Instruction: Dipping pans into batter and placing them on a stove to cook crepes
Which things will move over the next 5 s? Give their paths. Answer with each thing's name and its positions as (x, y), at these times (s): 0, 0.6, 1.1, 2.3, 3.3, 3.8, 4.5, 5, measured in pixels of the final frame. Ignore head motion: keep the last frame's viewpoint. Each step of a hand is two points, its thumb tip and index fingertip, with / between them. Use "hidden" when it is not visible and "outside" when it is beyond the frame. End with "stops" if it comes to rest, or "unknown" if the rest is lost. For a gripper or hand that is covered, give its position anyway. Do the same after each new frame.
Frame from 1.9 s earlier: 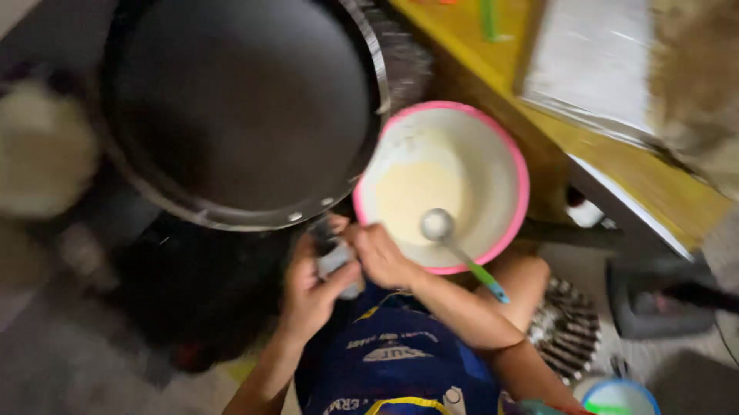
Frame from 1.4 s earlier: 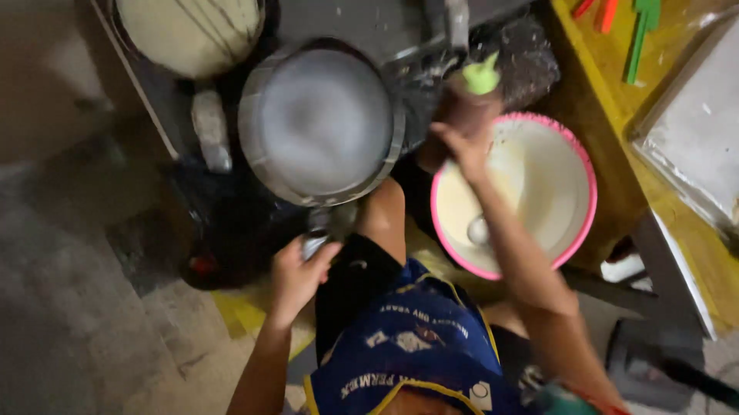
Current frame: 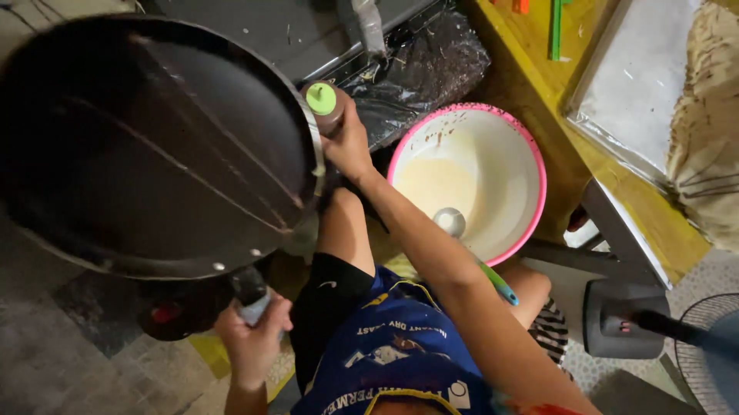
black crepe pan with wrapped handle: (162, 144) (418, 194) (433, 186) (448, 167) (505, 220) (480, 194) (473, 204) (454, 219)
chocolate squeeze bottle with green cap: (326, 110) (329, 133) stops
metal ladle with green handle: (464, 242) (478, 238) (492, 239) (514, 205) (542, 216) (523, 220) (470, 258) (474, 265)
left hand: (288, 299)/(282, 296) (377, 271)/(353, 276) (373, 246)/(351, 241) (419, 249)/(415, 259) (444, 278)/(434, 285) (432, 252)/(414, 252) (396, 238)/(394, 234) (366, 214)/(362, 211)
right hand: (317, 132)/(339, 88) (493, 256)/(498, 263) (542, 277)/(533, 261) (563, 275)/(565, 245) (560, 291)/(575, 265) (538, 283)/(550, 265) (490, 289)/(488, 280) (207, 228)/(217, 214)

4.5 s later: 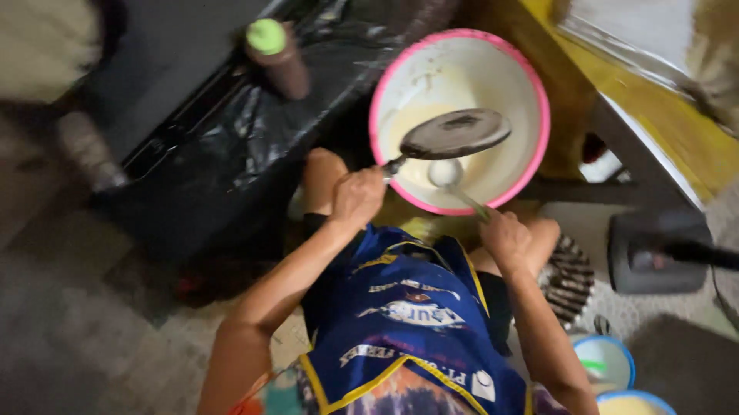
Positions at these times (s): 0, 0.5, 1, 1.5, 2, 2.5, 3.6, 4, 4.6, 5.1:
black crepe pan with wrapped handle: (455, 134) (415, 146) outside (14, 96) (29, 82) (44, 68) stops
black crepe pan with wrapped handle: (44, 46) (44, 46) outside outside outside hidden (318, 127) (461, 179) (339, 96) (248, 135)
chocolate squeeze bottle with green cap: (278, 60) (278, 60) (278, 60) (278, 60) (278, 60) (278, 60) (417, 127) (519, 227) (469, 113) hidden
metal ladle with green handle: (464, 196) (467, 202) (471, 209) (474, 216) stops
left hand: (379, 181)/(377, 176) (340, 155)/(335, 152) (173, 116)/(180, 111) (153, 116)/(152, 113) unknown
right hand: (488, 225)/(487, 217) (177, 179)/(193, 171) (43, 71)/(55, 79) (611, 97)/(577, 72) outside outside (393, 134)/(428, 98) (491, 229)/(510, 204) (452, 121)/(474, 74) (361, 157)/(376, 123)

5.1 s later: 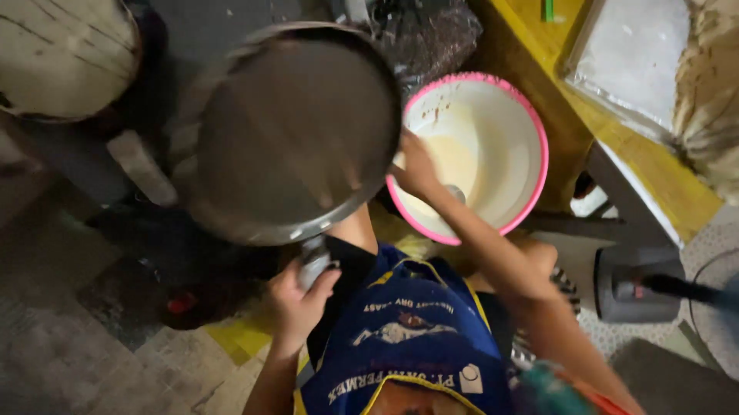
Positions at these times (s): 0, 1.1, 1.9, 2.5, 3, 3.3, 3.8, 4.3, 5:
black crepe pan with wrapped handle: (289, 136) (442, 145) (421, 125) (483, 132) (502, 174) (510, 175) (462, 122) (482, 170) (431, 158)
metal ladle with green handle: (458, 198) (518, 209) (507, 141) (506, 161) (546, 172) (557, 162) (527, 188) (482, 225) (481, 227)
left hand: (337, 270)/(322, 268) (382, 199)/(357, 200) (375, 182)/(375, 207) (437, 188)/(433, 210) (442, 230)/(426, 237) (447, 244)/(438, 252) (407, 202)/(383, 199) (403, 218)/(391, 203) (414, 223)/(409, 235)
right hand: (388, 165)/(404, 133) (564, 245)/(570, 226) (552, 202)/(562, 170) (552, 231)/(564, 205) (568, 240)/(584, 220) (582, 240)/(601, 214) (548, 238)/(559, 225) (509, 253)/(515, 255) (360, 34)/(362, 12)

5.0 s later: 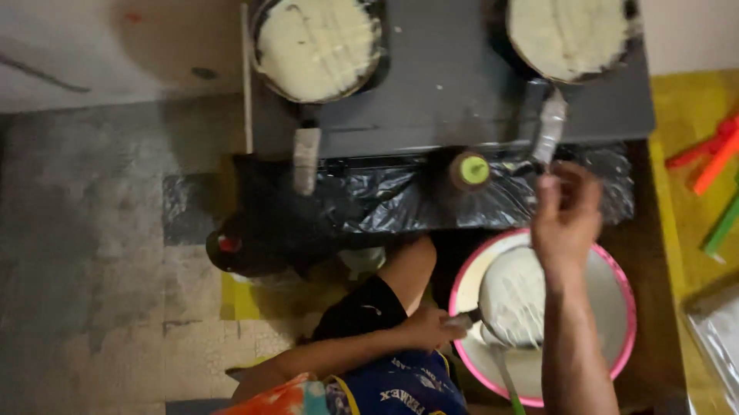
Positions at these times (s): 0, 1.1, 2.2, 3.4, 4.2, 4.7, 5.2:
black crepe pan with wrapped handle: (520, 296) (615, 42) (617, 40) hidden hidden hidden hidden
black crepe pan with wrapped handle: (568, 29) outside outside (410, 187) (576, 374) (376, 138) (521, 267)
chocolate squeeze bottle with green cap: (466, 173) (466, 173) (466, 173) (547, 232) outside (497, 211) (480, 181)
left hand: (463, 334)/(447, 337) (581, 128)/(574, 145) (469, 287)/(481, 315) (376, 311)/(359, 310) (477, 390)/(454, 384) (367, 305)/(357, 323) (422, 348)/(403, 346)
right hand: (552, 182)/(565, 169) outside outside (514, 209)/(560, 211) outside (464, 219)/(511, 197) (529, 403)/(529, 406)

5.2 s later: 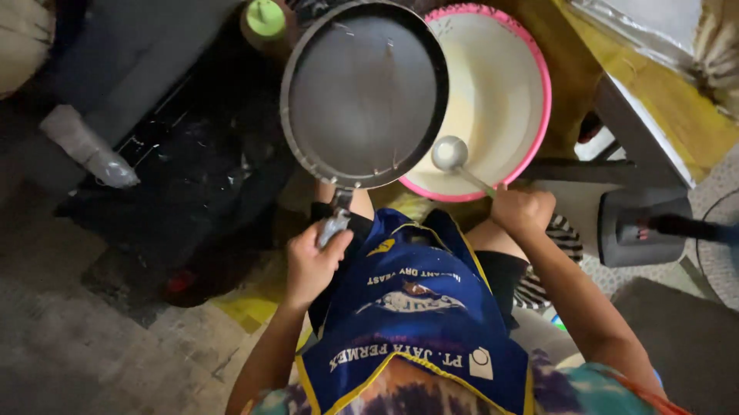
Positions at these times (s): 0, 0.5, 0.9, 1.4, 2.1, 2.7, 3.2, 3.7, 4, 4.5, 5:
black crepe pan with wrapped handle: (21, 40) (21, 40) (21, 40) (21, 40) (21, 40) (21, 40) (21, 40) (21, 40) (21, 40) outside outside
black crepe pan with wrapped handle: (365, 95) (395, 126) (431, 115) (433, 92) (439, 73) (489, 134) (489, 128) (453, 145) (441, 146) (380, 148) outside
metal ladle with green handle: (473, 176) (467, 169) (501, 155) (493, 110) (486, 126) (497, 114) (496, 172) (468, 181) (459, 183) (465, 190) (471, 197)
left hand: (353, 233)/(339, 245) (355, 214)/(340, 229) (363, 173)/(341, 177) (385, 148)/(377, 168) (411, 175)/(407, 190) (414, 196)/(400, 210) (387, 173)/(370, 170) (371, 185)/(366, 184) (385, 186)/(380, 188) (361, 179)/(364, 177) (130, 138)/(164, 145)
right hand: (501, 191)/(503, 194) (503, 192)/(502, 193) (553, 196)/(558, 176) (552, 174)/(557, 141) (542, 199)/(546, 165) (526, 185)/(542, 162) (522, 206)/(526, 197) (498, 205)/(495, 214) (464, 208)/(472, 193) (71, 132)/(99, 150) (254, 44)/(189, 27)

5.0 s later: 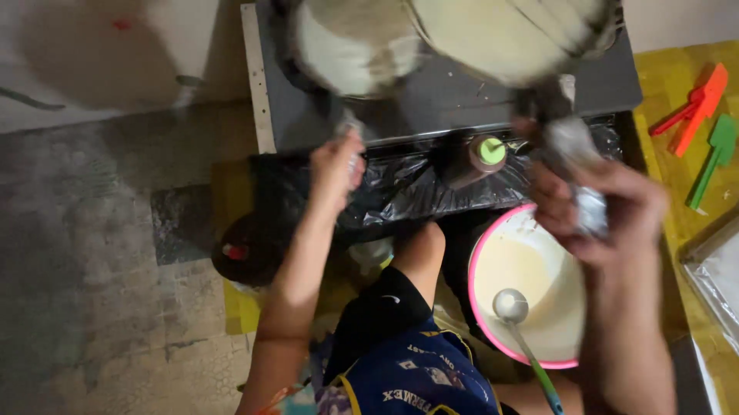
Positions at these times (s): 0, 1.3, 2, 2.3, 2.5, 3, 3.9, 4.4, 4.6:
black crepe pan with wrapped handle: (508, 21) outside (384, 128) (346, 166) (456, 210) (554, 325) (379, 147) (503, 254) (498, 248)
black crepe pan with wrapped handle: (356, 40) hidden (311, 49) stops
chocolate squeeze bottle with green cap: (477, 160) (477, 160) (486, 156) (490, 155) (580, 257) outside (490, 156) (471, 154) (471, 154)
metal ladle with green handle: (527, 346) (527, 346) (527, 346) (527, 346) (527, 346) (527, 346) (527, 346) (541, 329) (536, 324)
left hand: (354, 139)/(361, 154) (386, 214)/(380, 206) (428, 288)/(416, 265) (365, 299)/(343, 298) (418, 310)/(398, 303) (482, 368)/(458, 359) (378, 308)/(366, 299) (437, 312)/(416, 303) (431, 299)/(410, 293)
right hand: (588, 178)/(526, 134) outside (447, 219)/(443, 229) (451, 157)/(482, 148) (564, 229)/(607, 228) (557, 409)/(582, 397) (473, 166)/(496, 143) (557, 355)/(555, 367) (552, 356)/(548, 349)

